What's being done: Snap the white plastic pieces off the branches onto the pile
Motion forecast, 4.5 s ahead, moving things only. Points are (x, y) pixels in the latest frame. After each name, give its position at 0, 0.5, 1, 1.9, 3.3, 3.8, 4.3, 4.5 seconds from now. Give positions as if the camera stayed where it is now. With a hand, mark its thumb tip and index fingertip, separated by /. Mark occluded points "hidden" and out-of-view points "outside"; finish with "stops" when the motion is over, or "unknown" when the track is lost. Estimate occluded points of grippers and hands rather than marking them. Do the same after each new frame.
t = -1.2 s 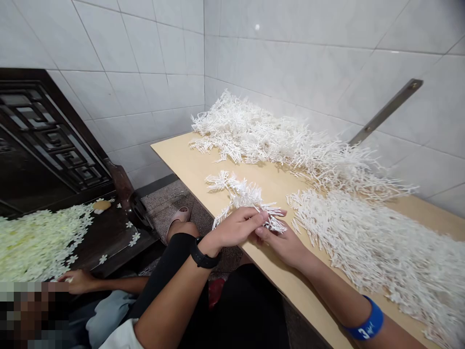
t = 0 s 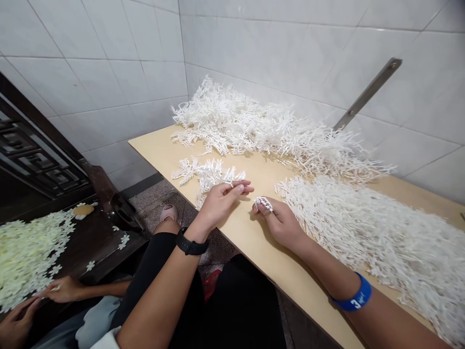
white plastic branch cluster: (209, 177) (183, 184) stops
small white plastic sprig: (264, 204) (259, 206) (256, 201) (251, 202) (234, 208) (248, 199) (249, 207) (249, 204)
left hand: (247, 184)/(252, 189) (253, 202)/(254, 204) (256, 204)/(252, 206) (246, 191)/(244, 197) (250, 197)/(241, 209) (253, 197)/(247, 201) (251, 194)/(243, 206) (249, 191)/(240, 204)
right hand: (260, 204)/(257, 218) (252, 208)/(252, 217) (257, 204)/(255, 202) (287, 198)/(282, 201) (282, 199)/(294, 210) (250, 203)/(251, 204) (254, 213)/(255, 218) (257, 211)/(261, 216)

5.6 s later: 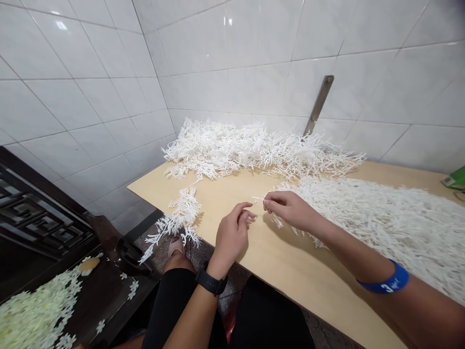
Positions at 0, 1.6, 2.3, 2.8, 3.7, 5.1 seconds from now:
right hand: (266, 205)/(270, 213) (249, 222)/(244, 229) (248, 223)/(248, 223) (249, 230)/(244, 224) (250, 232)/(256, 244) unknown

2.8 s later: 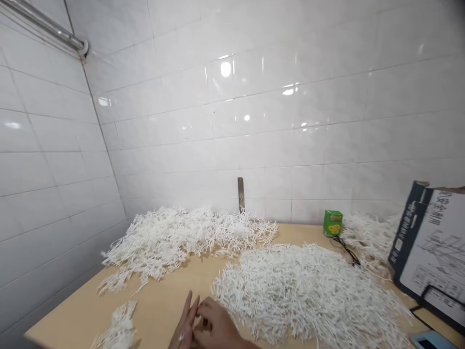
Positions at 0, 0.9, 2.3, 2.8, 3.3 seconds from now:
white plastic branch cluster: (118, 330) (118, 330) (118, 330) (113, 346) (144, 314)
right hand: (196, 335)/(190, 328) (192, 340)/outside unknown

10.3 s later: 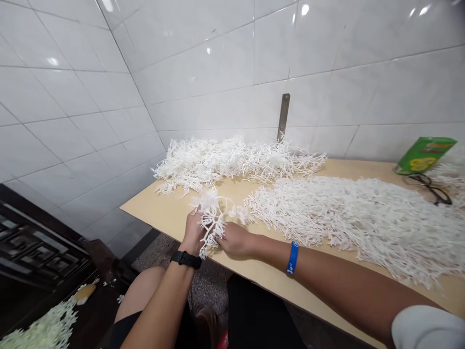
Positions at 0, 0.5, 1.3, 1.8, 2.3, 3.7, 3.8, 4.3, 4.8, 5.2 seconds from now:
white plastic branch cluster: (213, 217) (200, 208) (158, 187) (131, 190) (170, 192) (195, 200) (195, 200) (200, 203) (194, 199) (195, 200)
left hand: (215, 210)/(210, 213) (188, 211)/(188, 206) (153, 190)/(159, 180) (131, 202)/(133, 191) (163, 198)/(169, 187) (195, 203)/(208, 196) (196, 203)/(209, 196) (191, 202)/(199, 207) (183, 202)/(191, 197) (199, 204)/(207, 197)
right hand: (212, 233)/(214, 240) (230, 200)/(230, 209) (197, 239)/(191, 224) (177, 223)/(181, 207) (210, 214)/(210, 212) (196, 214)/(200, 220) (198, 210)/(201, 220) (198, 226)/(205, 235) (250, 206)/(254, 209) (204, 200)/(211, 215)

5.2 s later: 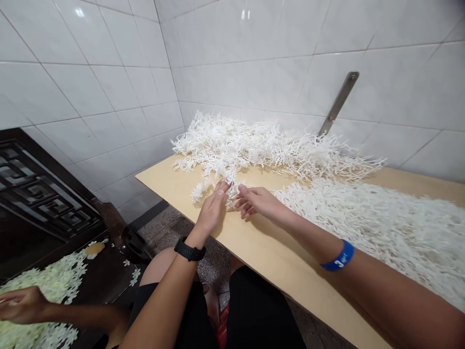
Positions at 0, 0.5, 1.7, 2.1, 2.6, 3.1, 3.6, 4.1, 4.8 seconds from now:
white plastic branch cluster: (222, 184) (223, 187) (233, 187) (233, 188) (219, 186) (205, 183) (209, 192) (213, 194) (217, 191)
left hand: (225, 191)/(234, 184) (222, 188)/(227, 200) (237, 197)/(242, 210) (237, 197)/(245, 203) (215, 183)/(225, 186) (208, 185)/(220, 176) (224, 190)/(236, 187) (236, 198)/(242, 203) (233, 193)/(240, 204)
right hand: (235, 188)/(237, 206) (239, 194)/(236, 204) (230, 206)/(234, 216) (228, 209)/(235, 223) (240, 210)/(239, 218) (256, 207)/(247, 204) (269, 185)/(265, 181) (238, 195)/(238, 203) (238, 203)/(241, 218)

